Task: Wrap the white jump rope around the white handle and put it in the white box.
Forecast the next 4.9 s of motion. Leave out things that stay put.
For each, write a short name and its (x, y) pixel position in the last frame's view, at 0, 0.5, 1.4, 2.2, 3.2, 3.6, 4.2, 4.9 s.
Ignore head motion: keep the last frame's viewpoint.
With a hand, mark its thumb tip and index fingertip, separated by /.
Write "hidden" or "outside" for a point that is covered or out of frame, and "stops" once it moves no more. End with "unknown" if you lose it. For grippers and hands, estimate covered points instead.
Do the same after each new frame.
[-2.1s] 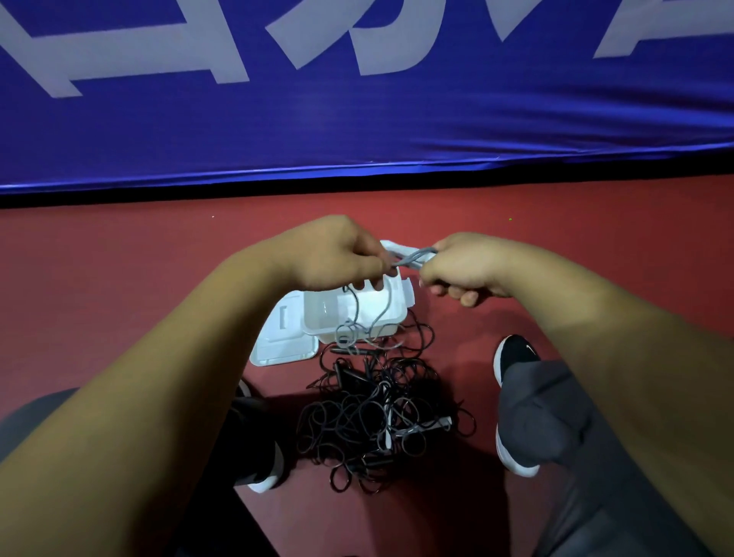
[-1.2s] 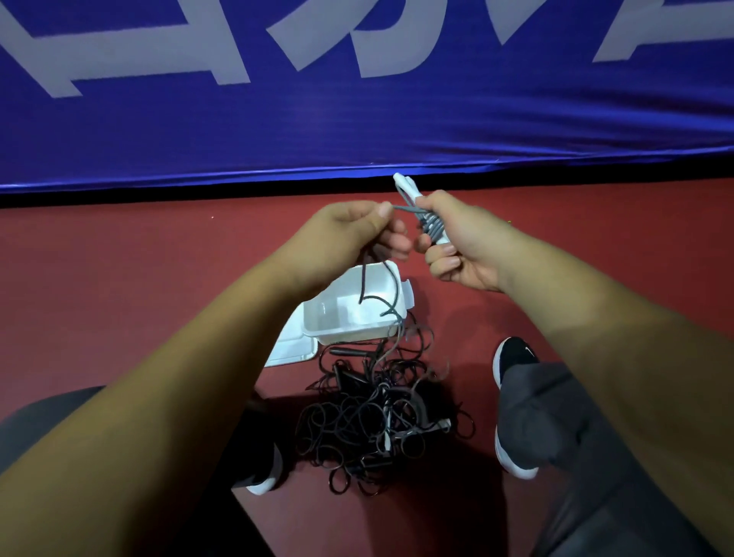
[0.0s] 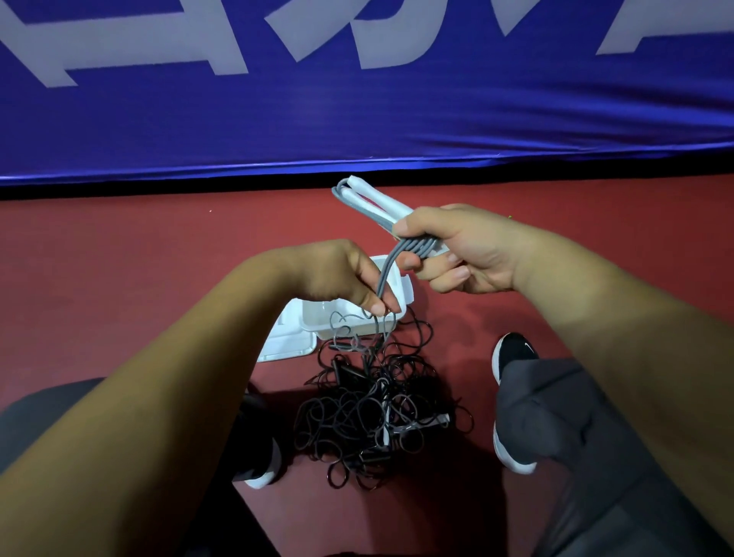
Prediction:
grey jump rope with white handles: (399, 224) (402, 293) (408, 215) (414, 214) (417, 201) (408, 227) (424, 281) (411, 230)
left hand: (383, 312)/(392, 305) (382, 242)/(383, 236) (372, 249)/(374, 263) (378, 253)/(367, 261) (390, 251)/(389, 270) (376, 247)/(388, 249) (384, 232)/(394, 230) (370, 255)/(375, 269)
right hand: (394, 234)/(401, 241) (410, 311)/(401, 321) (387, 229)/(398, 235) (400, 188)/(401, 228) (401, 191)/(400, 203) (398, 225)/(399, 240) (406, 286)/(409, 292) (391, 203)/(398, 234)

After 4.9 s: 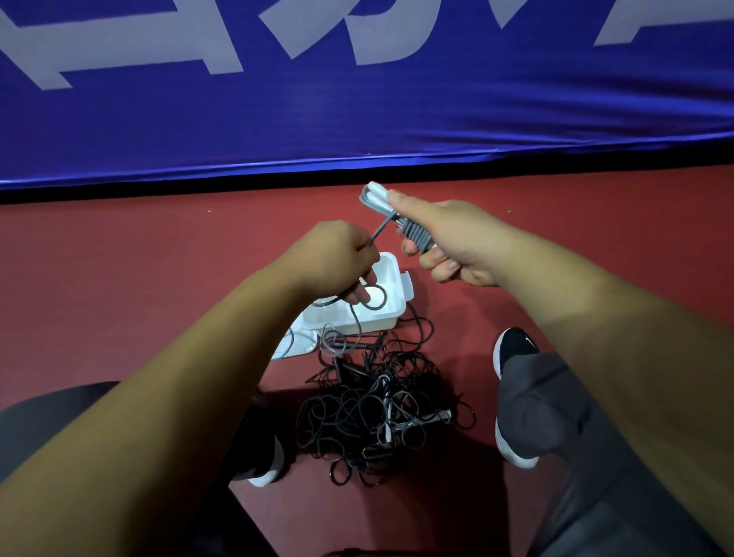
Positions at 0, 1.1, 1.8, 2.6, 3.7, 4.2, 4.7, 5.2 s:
grey jump rope with white handles: (408, 226) (428, 209) (415, 218) (403, 270) (402, 239) (415, 217) (423, 206) (402, 224)
left hand: (368, 252)/(373, 266) (378, 232)/(393, 237) (375, 265)/(386, 264) (355, 248)/(367, 243) (363, 261)/(366, 281) (357, 184)/(375, 219) (373, 237)/(390, 228) (363, 255)/(364, 270)
right hand: (387, 199)/(395, 230) (414, 180)/(414, 211) (401, 208)/(403, 218) (391, 266)/(381, 307) (378, 229)/(384, 241) (398, 179)/(398, 220) (406, 178)/(409, 211) (381, 197)/(383, 240)

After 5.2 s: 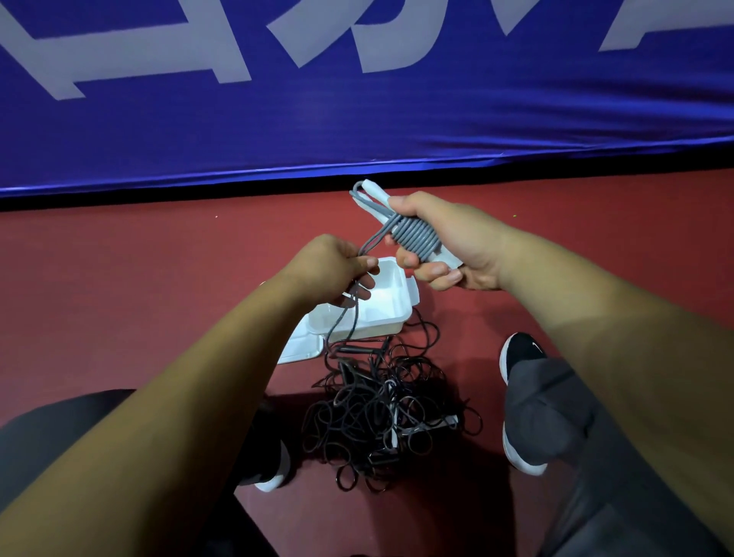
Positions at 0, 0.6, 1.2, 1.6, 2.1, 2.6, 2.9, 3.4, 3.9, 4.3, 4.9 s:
grey jump rope with white handles: (409, 230) (416, 315) (420, 284) (411, 266) (421, 222) (418, 221) (413, 228) (403, 276) (416, 294) (419, 262) (415, 231)
left hand: (370, 261)/(371, 275) (385, 231)/(393, 240) (364, 233)/(384, 231) (330, 265)/(330, 280) (362, 222)/(369, 239) (366, 242)/(382, 247) (365, 255)/(377, 265) (346, 257)/(371, 260) (372, 254)/(391, 250) (375, 261)/(387, 254) (361, 214)/(368, 233)
right hand: (389, 204)/(391, 246) (389, 311)/(403, 352) (397, 273)/(407, 285) (390, 238)/(397, 259) (401, 186)/(402, 219) (401, 197)/(400, 216) (394, 207)/(397, 226) (374, 263)/(379, 288) (388, 292)/(392, 296) (402, 254)/(403, 258) (399, 229)/(395, 226)

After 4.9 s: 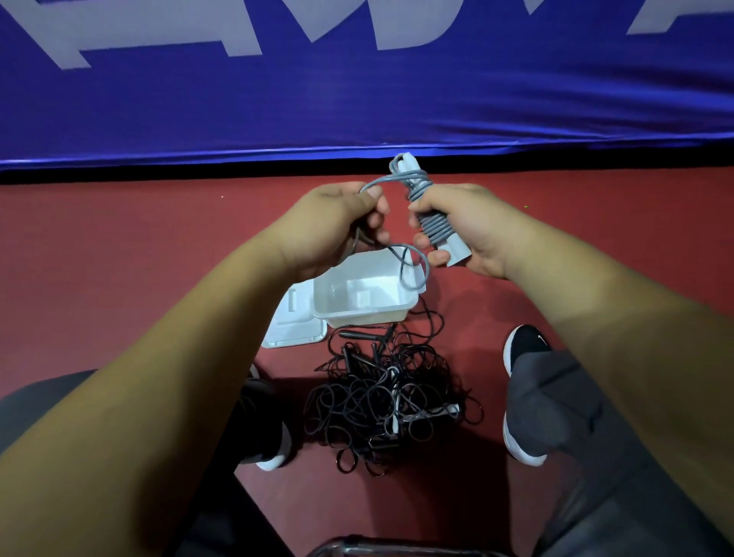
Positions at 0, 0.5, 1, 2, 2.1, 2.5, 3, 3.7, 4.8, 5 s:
grey jump rope with white handles: (430, 215) (437, 210) (422, 247) (434, 259) (431, 257) (432, 219) (440, 206) (432, 240) (440, 253) (437, 249)
left hand: (375, 195)/(381, 215) (385, 228)/(397, 232) (371, 238)/(378, 247) (365, 268)/(376, 259) (373, 274)/(371, 268) (394, 203)/(399, 222) (377, 169)/(398, 198) (383, 234)/(387, 252) (390, 216)/(396, 221) (388, 233)/(385, 234)
right hand: (413, 211)/(409, 209) (416, 168)/(414, 199) (392, 217)/(393, 254) (410, 248)/(413, 251) (405, 251)/(406, 248) (411, 173)/(400, 202) (423, 151)/(405, 190) (399, 209)/(401, 248) (408, 216)/(402, 232) (409, 205)/(403, 231)

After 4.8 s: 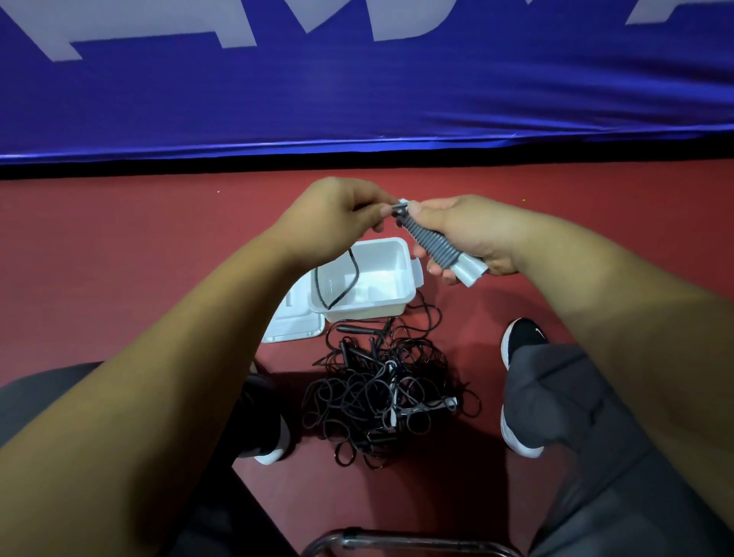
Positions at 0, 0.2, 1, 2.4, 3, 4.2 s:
grey jump rope with white handles: (437, 245) (434, 241) (442, 215) (431, 273) (425, 242) (428, 234)
left hand: (386, 208)/(392, 213) (384, 225)/(381, 226) (379, 195)/(384, 216) (379, 226)/(394, 225) (382, 225)/(369, 232) (367, 221)/(380, 214)
right hand: (405, 208)/(399, 224) (405, 197)/(400, 223) (415, 162)/(399, 206) (385, 247)/(390, 263) (401, 203)/(393, 212) (404, 184)/(390, 223)

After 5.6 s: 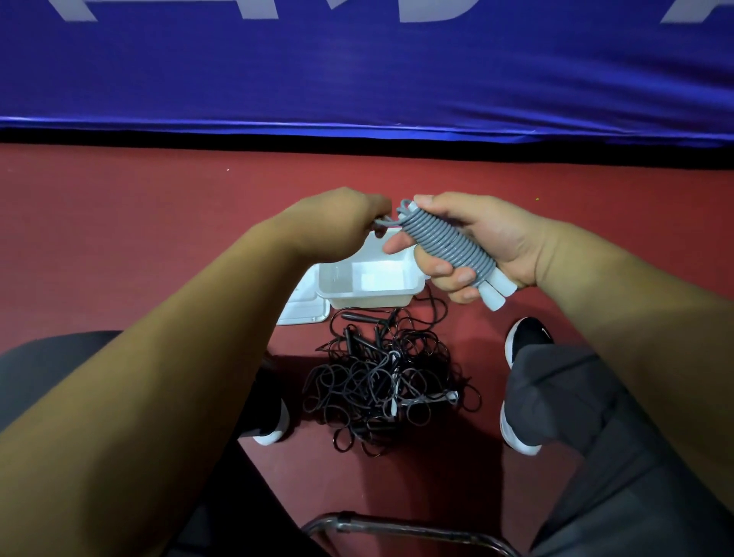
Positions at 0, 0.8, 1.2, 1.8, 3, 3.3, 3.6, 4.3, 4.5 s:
grey jump rope with white handles: (452, 249) (444, 290) (449, 277) (447, 254) (457, 260) (458, 264) (455, 262) (451, 252) (453, 250)
left hand: (357, 222)/(382, 225) (376, 221)/(388, 225) (384, 216)/(400, 214) (412, 208)/(405, 205) (422, 217)/(420, 220) (423, 226)/(423, 233) (419, 224)/(419, 225) (417, 208)/(415, 192) (417, 205)/(418, 185)
right hand: (414, 204)/(385, 257) (389, 260)/(396, 298) (404, 233)/(401, 263) (428, 181)/(410, 241) (425, 195)/(420, 246) (426, 205)/(423, 251) (426, 204)/(423, 249) (428, 193)/(417, 234) (429, 192)/(421, 230)

